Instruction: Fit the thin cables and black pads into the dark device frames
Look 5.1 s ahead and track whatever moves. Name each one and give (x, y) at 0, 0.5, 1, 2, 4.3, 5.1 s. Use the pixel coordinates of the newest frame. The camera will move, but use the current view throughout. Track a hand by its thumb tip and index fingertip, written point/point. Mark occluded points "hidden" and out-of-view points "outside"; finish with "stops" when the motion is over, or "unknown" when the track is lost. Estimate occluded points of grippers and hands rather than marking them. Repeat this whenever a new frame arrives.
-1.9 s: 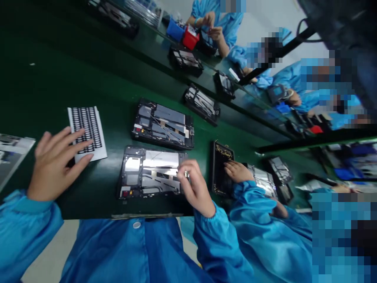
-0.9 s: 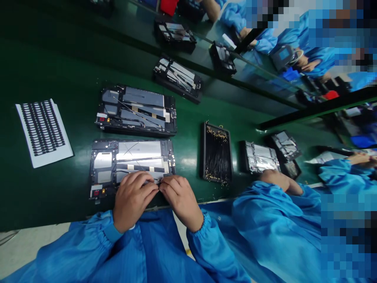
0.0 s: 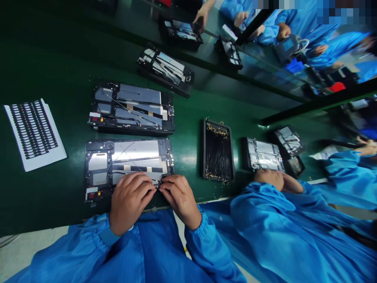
dark device frame with silver panels: (130, 169) (130, 169) (130, 167) (129, 169) (127, 111) (127, 111)
dark device frame with silver panels: hidden hidden hidden hidden (131, 186) (123, 176)
left hand: (154, 188)/(155, 190) (155, 188)/(155, 190) (155, 187)/(155, 189) (109, 198)/(93, 169) (86, 225)/(74, 201) (38, 173)/(30, 147)
right hand: (162, 190)/(159, 188) (163, 190)/(160, 188) (164, 191)/(158, 186) (161, 191)/(173, 171) (169, 182)/(167, 168) (44, 162)/(44, 164)

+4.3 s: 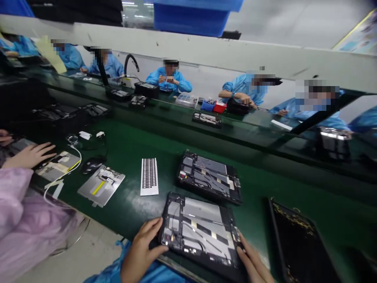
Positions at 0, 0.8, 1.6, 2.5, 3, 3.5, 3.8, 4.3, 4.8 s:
dark device frame with silver panels: (201, 233) (199, 219) (199, 220) (201, 218) (201, 217) (201, 217) (201, 216) (201, 217) (196, 218)
left hand: (163, 250)/(164, 222) (149, 193)/(152, 177) (188, 242)/(195, 225) (185, 243)/(185, 242) (185, 241)/(189, 244) (190, 242)/(191, 243) (190, 241)/(191, 243) (174, 233)/(176, 230) (147, 190)/(151, 175)
right hand: (239, 251)/(233, 234) (152, 187)/(150, 188) (243, 271)/(239, 271) (195, 248)/(191, 244) (195, 250)/(191, 244) (200, 250)/(197, 244) (200, 249)/(196, 243) (198, 260)/(194, 243) (175, 226)/(170, 218)

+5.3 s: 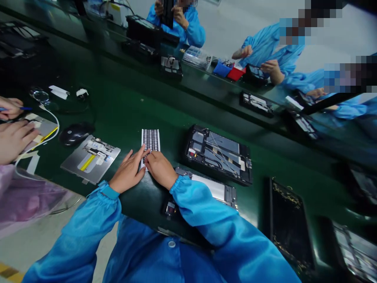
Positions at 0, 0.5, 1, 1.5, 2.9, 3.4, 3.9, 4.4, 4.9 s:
dark device frame with silver panels: (206, 195) (206, 195) (202, 196) (201, 196) (202, 195) (204, 195) (206, 194) (202, 195) (231, 155)
left hand: (144, 167)/(146, 145) (152, 166)/(155, 151) (222, 226)/(221, 228) (220, 226)/(217, 227) (224, 226)/(222, 228) (218, 224)/(221, 224) (194, 211)/(197, 210) (179, 218)/(178, 186) (199, 168)/(198, 138)
right hand: (147, 163)/(146, 163) (227, 195)/(224, 200) (229, 235)/(225, 230) (227, 233)/(221, 227) (233, 234)/(228, 229) (226, 244)/(230, 230) (222, 242)/(224, 228) (226, 237)/(241, 220) (251, 196)/(275, 183)

